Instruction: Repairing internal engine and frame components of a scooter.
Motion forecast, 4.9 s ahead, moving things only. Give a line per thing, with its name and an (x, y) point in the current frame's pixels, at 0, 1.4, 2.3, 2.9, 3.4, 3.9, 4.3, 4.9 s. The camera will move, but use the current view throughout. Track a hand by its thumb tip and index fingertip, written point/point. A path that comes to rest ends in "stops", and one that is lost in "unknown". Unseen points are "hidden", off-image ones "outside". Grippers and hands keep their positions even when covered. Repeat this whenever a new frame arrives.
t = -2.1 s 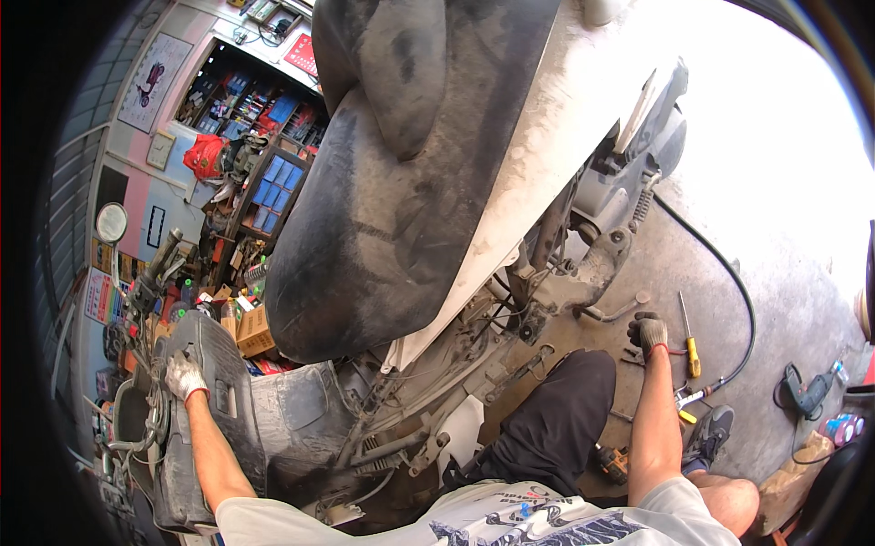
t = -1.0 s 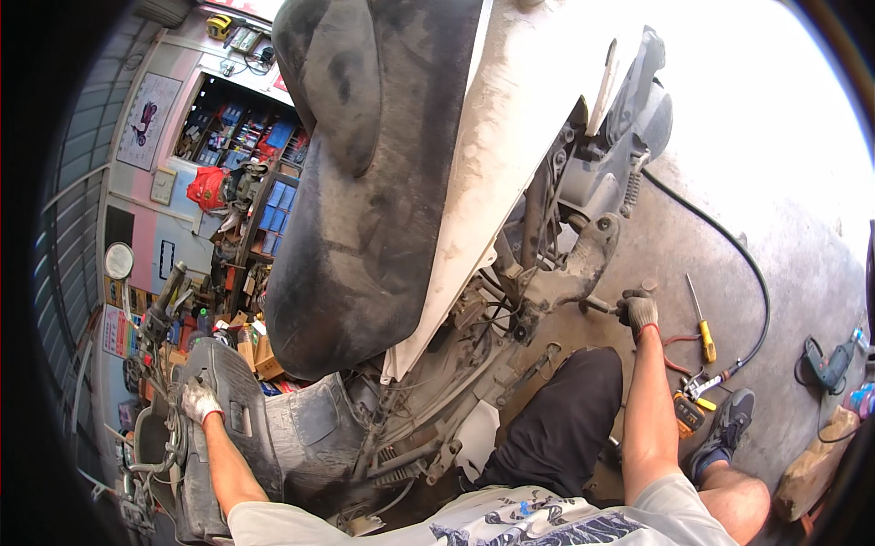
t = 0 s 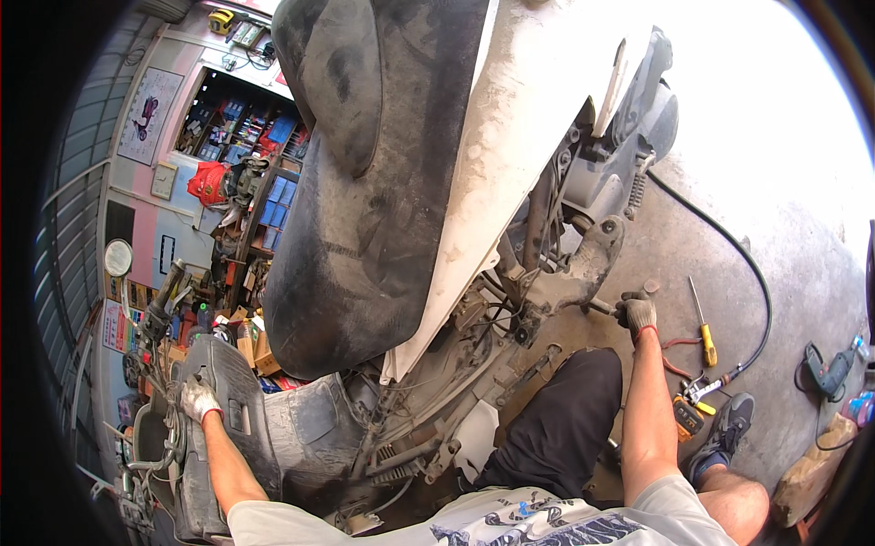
right hand: (625, 302)/(623, 294) (622, 305)/(621, 296) (592, 331)/(586, 333) (466, 380)/(457, 367) (494, 327)/(475, 286) (495, 325)/(470, 287) (491, 326)/(469, 288) (488, 323)/(471, 283)

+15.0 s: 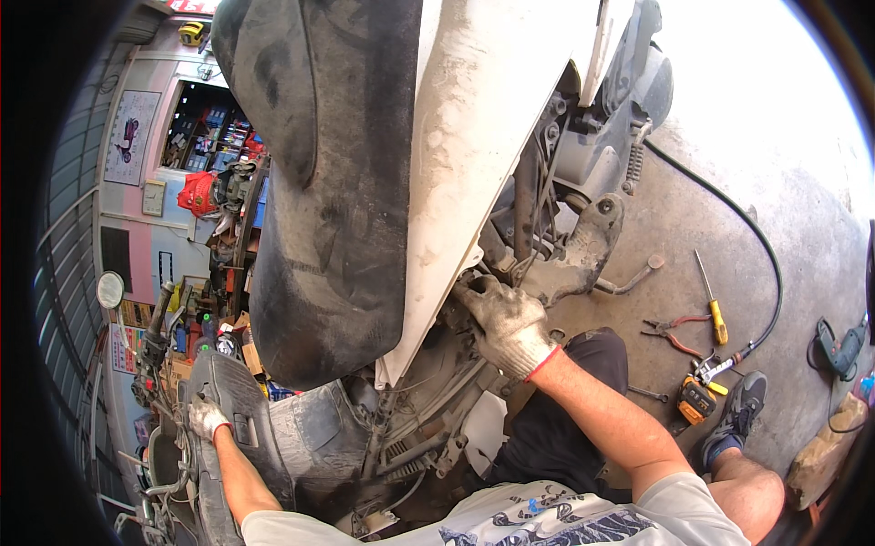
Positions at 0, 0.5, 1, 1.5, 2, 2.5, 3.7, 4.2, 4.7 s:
right hand: (483, 316)/(461, 281) (481, 321)/(461, 281) (484, 320)/(460, 282) (491, 318)/(458, 283) (480, 318)/(470, 272) (479, 320)/(458, 285) (481, 319)/(462, 278) (482, 322)/(463, 279) (484, 316)/(479, 268)

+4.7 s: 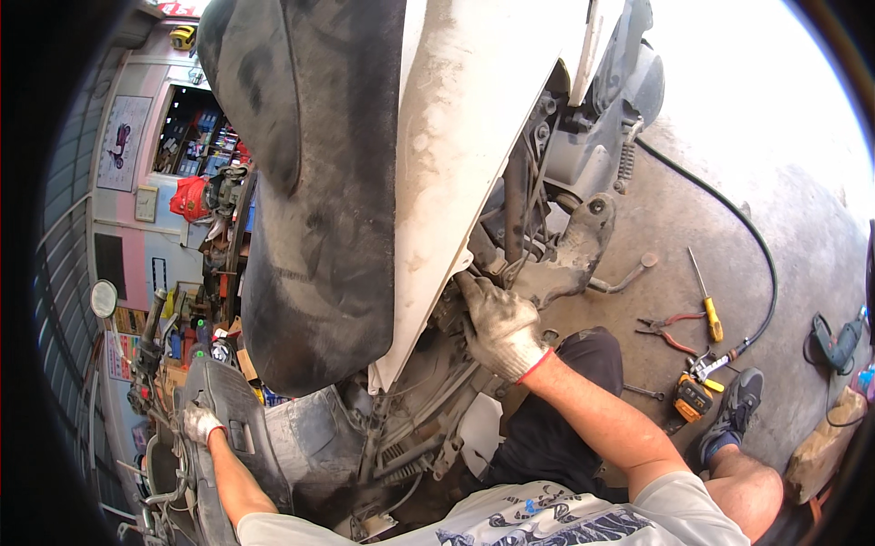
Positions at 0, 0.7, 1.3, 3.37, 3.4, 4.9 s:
silver air blow gun: (707, 366) (707, 366) (707, 366) (707, 366) (707, 366) (659, 328)
left hand: (198, 404)/(191, 406) (201, 404)/(190, 404) (194, 392)/(180, 391) (209, 286)/(210, 275) (207, 286)/(209, 275) (633, 314)/(647, 319)
right hand: (476, 318)/(470, 270) (476, 317)/(467, 273) (464, 320)/(456, 274) (734, 353)/(735, 351) (733, 353)/(734, 350) (690, 334)/(694, 325)

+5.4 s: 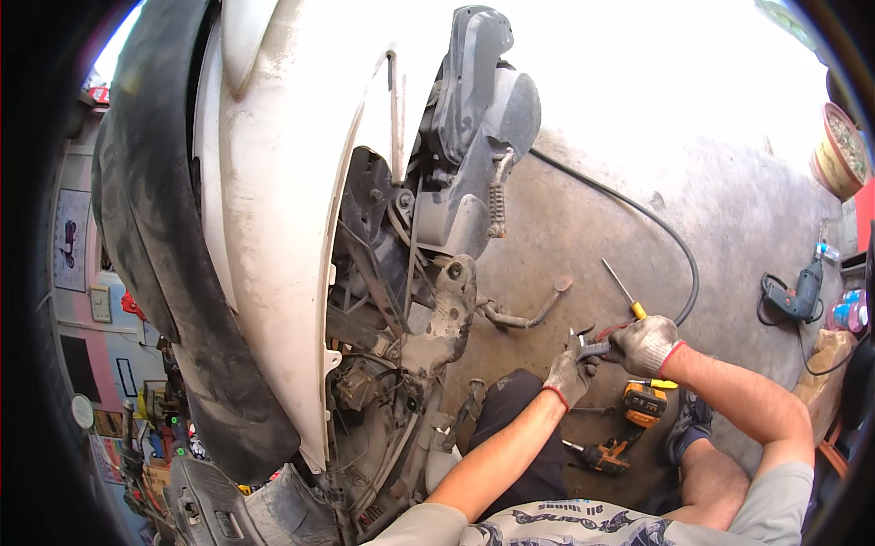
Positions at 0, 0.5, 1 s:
silver air blow gun: (591, 348) (587, 350) (602, 378)
left hand: (574, 336)/(593, 341) (579, 331)/(591, 340) (610, 365)/(597, 358)
right hand: (618, 355)/(618, 344) (654, 323)/(654, 315) (643, 294)/(643, 292)

